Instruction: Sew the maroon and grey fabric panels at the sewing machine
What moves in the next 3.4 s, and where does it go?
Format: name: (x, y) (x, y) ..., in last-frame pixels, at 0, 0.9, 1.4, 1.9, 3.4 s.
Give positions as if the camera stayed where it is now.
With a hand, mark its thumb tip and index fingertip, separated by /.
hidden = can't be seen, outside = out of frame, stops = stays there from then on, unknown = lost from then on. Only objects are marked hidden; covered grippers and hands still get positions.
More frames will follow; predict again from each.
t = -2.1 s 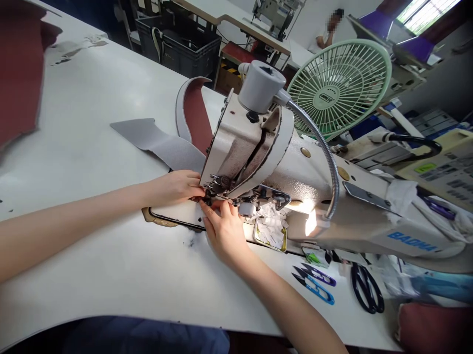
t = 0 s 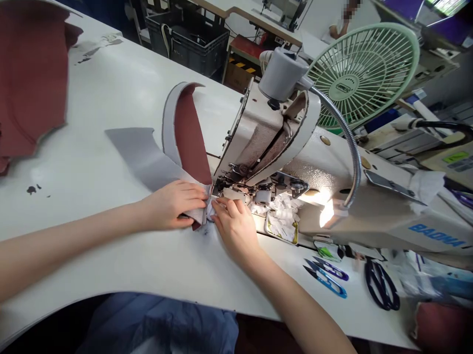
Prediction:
curved maroon panel with grey edge: (188, 136) (188, 134) (188, 133) (191, 131) (203, 122)
short grey-backed maroon strip: (148, 162) (142, 162) (143, 158) (146, 156) (166, 148)
small white label: (211, 208) (211, 206) (211, 200) (209, 193) (220, 192)
left hand: (193, 214)/(207, 208) (193, 214)/(208, 207) (191, 213)/(207, 212) (190, 211)/(208, 202) (205, 200)/(213, 197)
right hand: (214, 214)/(212, 203) (211, 211)/(211, 199) (226, 215)/(209, 212) (216, 216)/(205, 207) (222, 214)/(217, 203)

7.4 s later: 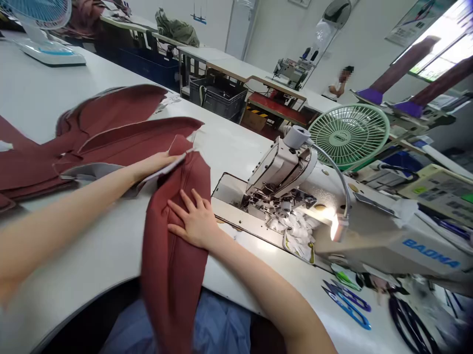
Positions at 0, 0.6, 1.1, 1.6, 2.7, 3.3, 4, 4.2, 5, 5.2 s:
curved maroon panel with grey edge: (129, 143) (129, 143) (129, 143) (175, 146) (183, 152) stops
short grey-backed maroon strip: (92, 172) (92, 172) (92, 172) (113, 104) (162, 196) (158, 201) (169, 204) (172, 204) (180, 196) (184, 197)
curved maroon panel with black tab: (176, 236) (177, 216) (154, 223) (117, 250) (160, 260) (163, 267) (178, 260) (180, 254) (188, 255) (193, 255)
left hand: (187, 159)/(182, 157) (124, 224)/(147, 200) (113, 210)/(137, 226) (203, 205)/(198, 198) (201, 218)/(223, 204) (212, 213)/(219, 196) (223, 218)/(236, 209) (223, 217)/(236, 207) (230, 215)/(243, 210) (232, 217)/(245, 211)
right hand: (166, 223)/(171, 198) (183, 187)/(190, 180) (181, 194)/(186, 177) (140, 238)/(164, 206) (223, 248)/(205, 235) (224, 247)/(210, 232) (224, 248)/(219, 231) (224, 244)/(219, 230) (231, 245)/(227, 229) (234, 247)/(229, 230)

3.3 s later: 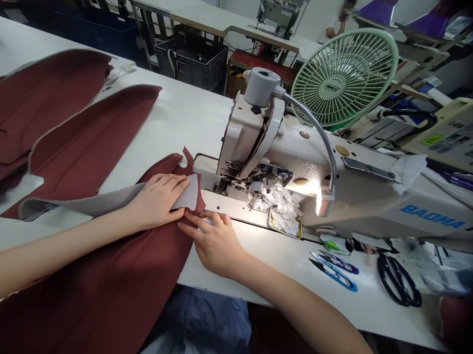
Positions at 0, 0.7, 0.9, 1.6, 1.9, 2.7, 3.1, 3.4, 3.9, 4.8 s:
short grey-backed maroon strip: (107, 201) (125, 201) (133, 197) (145, 186) (153, 187) (154, 188) (157, 184) (159, 179) (157, 170) (152, 158)
curved maroon panel with black tab: (118, 275) (138, 263) (140, 257) (150, 256) (157, 255) (152, 252) (153, 249) (150, 247) (144, 242) (139, 235)
left hand: (183, 203)/(190, 182) (196, 206)/(211, 194) (195, 205)/(211, 192) (204, 202)/(221, 194) (208, 203)/(223, 194) (205, 205)/(220, 200) (211, 197)/(222, 197) (212, 199)/(217, 200) (218, 193)/(217, 196) (216, 177)/(216, 184)
right hand: (197, 239)/(180, 225) (199, 238)/(193, 221) (200, 235)/(193, 220) (207, 234)/(201, 217) (210, 236)/(205, 219) (218, 230)/(217, 237) (219, 235)/(219, 238) (217, 234)/(212, 230) (212, 230)/(208, 216) (204, 211)/(205, 192)

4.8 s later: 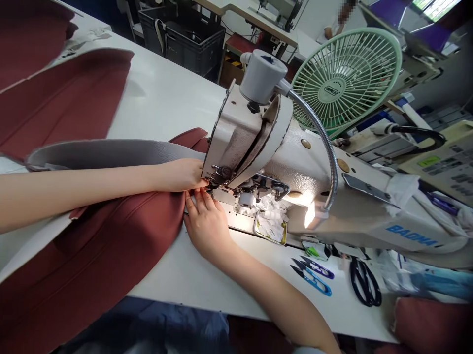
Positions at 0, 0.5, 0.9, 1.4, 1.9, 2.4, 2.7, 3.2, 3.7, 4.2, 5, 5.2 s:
short grey-backed maroon strip: (115, 153) (124, 150) (115, 153) (101, 169) (97, 198) (96, 205) (97, 204) (95, 204) (100, 204) (105, 191) (114, 183) (115, 185)
curved maroon panel with black tab: (100, 246) (109, 242) (112, 234) (98, 252) (97, 270) (103, 272) (104, 270) (101, 273) (103, 274) (112, 264) (116, 257) (115, 259)
small white label: hidden hidden hidden (230, 221) (199, 214) (197, 213) (197, 212) (196, 211) (199, 207) (202, 190) (208, 193) (208, 194)
left hand: (202, 177)/(200, 184) (207, 176)/(211, 183) (209, 178)/(209, 182) (185, 193)/(194, 197) (174, 229)/(195, 218) (171, 220)/(193, 207) (172, 221)/(194, 210) (173, 222)/(194, 214) (175, 223)/(194, 214) (184, 208)/(201, 194) (190, 205)/(204, 197) (189, 207)/(204, 199)
right hand: (185, 214)/(187, 192) (183, 211)/(188, 188) (206, 220)/(202, 201) (239, 221)/(230, 217) (205, 209)/(206, 210) (200, 215)/(197, 207) (199, 215)/(197, 207) (198, 217)/(201, 213) (214, 218)/(199, 218) (208, 210)/(200, 200) (210, 211)/(205, 208) (209, 214)/(203, 211)

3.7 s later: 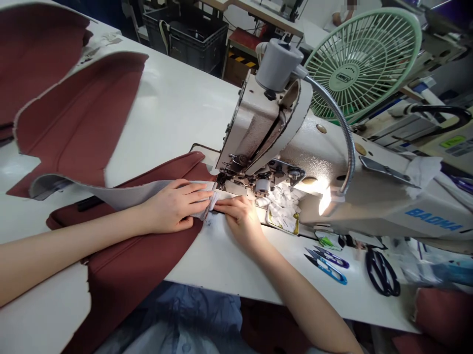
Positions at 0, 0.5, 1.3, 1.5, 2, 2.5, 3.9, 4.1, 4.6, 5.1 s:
curved maroon panel with grey edge: (78, 116) (78, 116) (78, 116) (78, 116) (78, 116) (78, 116) (94, 196) (134, 179) (130, 180) (123, 189)
short grey-backed maroon strip: (126, 196) (130, 184) (136, 177) (136, 179) (147, 155) (152, 153) (180, 186) (201, 183) (205, 185) (208, 202)
curved maroon panel with black tab: (133, 258) (139, 249) (142, 244) (142, 245) (139, 227) (142, 225) (95, 105) (142, 115) (147, 114) (129, 115)
small white label: (214, 199) (215, 182) (221, 185) (221, 186) hidden hidden hidden hidden hidden hidden
left hand: (192, 213)/(209, 205) (199, 200)/(215, 187) (205, 197)/(218, 189) (203, 199)/(218, 192) (207, 183)/(219, 180) (208, 183)/(222, 182) (119, 260)/(135, 251) outside outside (7, 107)/outside
right hand: (228, 209)/(213, 209) (222, 201)/(214, 192) (224, 202)/(219, 200) (223, 205)/(217, 203) (227, 198)/(220, 188) (225, 197)/(221, 187) (144, 159)/(145, 143) (154, 162)/(153, 148) (158, 161)/(154, 151) (161, 166)/(155, 153)

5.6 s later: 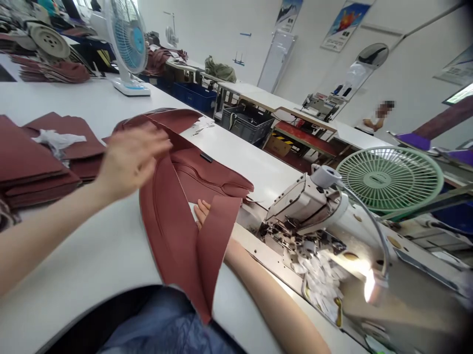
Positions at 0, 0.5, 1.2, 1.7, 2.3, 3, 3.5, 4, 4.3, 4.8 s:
curved maroon panel with grey edge: (169, 221) (142, 230) (110, 253) (106, 262) (106, 262) (106, 262) (106, 262) (106, 262) (107, 227) (130, 202)
short grey-backed maroon strip: (216, 246) (207, 255) (204, 268) (202, 268) (202, 268) (202, 268) (202, 268) (202, 268) (219, 266) (226, 270)
curved maroon panel with black tab: (200, 172) (190, 169) (211, 167) (218, 171) (218, 171) (218, 171) (218, 171) (218, 171) (219, 168) (217, 165)
large grey-backed fabric panel: hidden hidden hidden hidden hidden hidden hidden outside (197, 275) (201, 268)
left hand: (160, 159)/(174, 143) (176, 249)/(192, 226) (226, 207)/(234, 195) (73, 186)/(101, 157) (28, 202)/(18, 156) outside outside unknown
right hand: (197, 222)/(193, 207) (233, 219)/(234, 196) (245, 232)/(238, 216) (248, 226)/(242, 212) (247, 228)/(240, 210) (246, 228)/(240, 212) (245, 230)/(240, 213) (240, 237)/(232, 219) (236, 243)/(230, 225) (234, 243)/(231, 233)

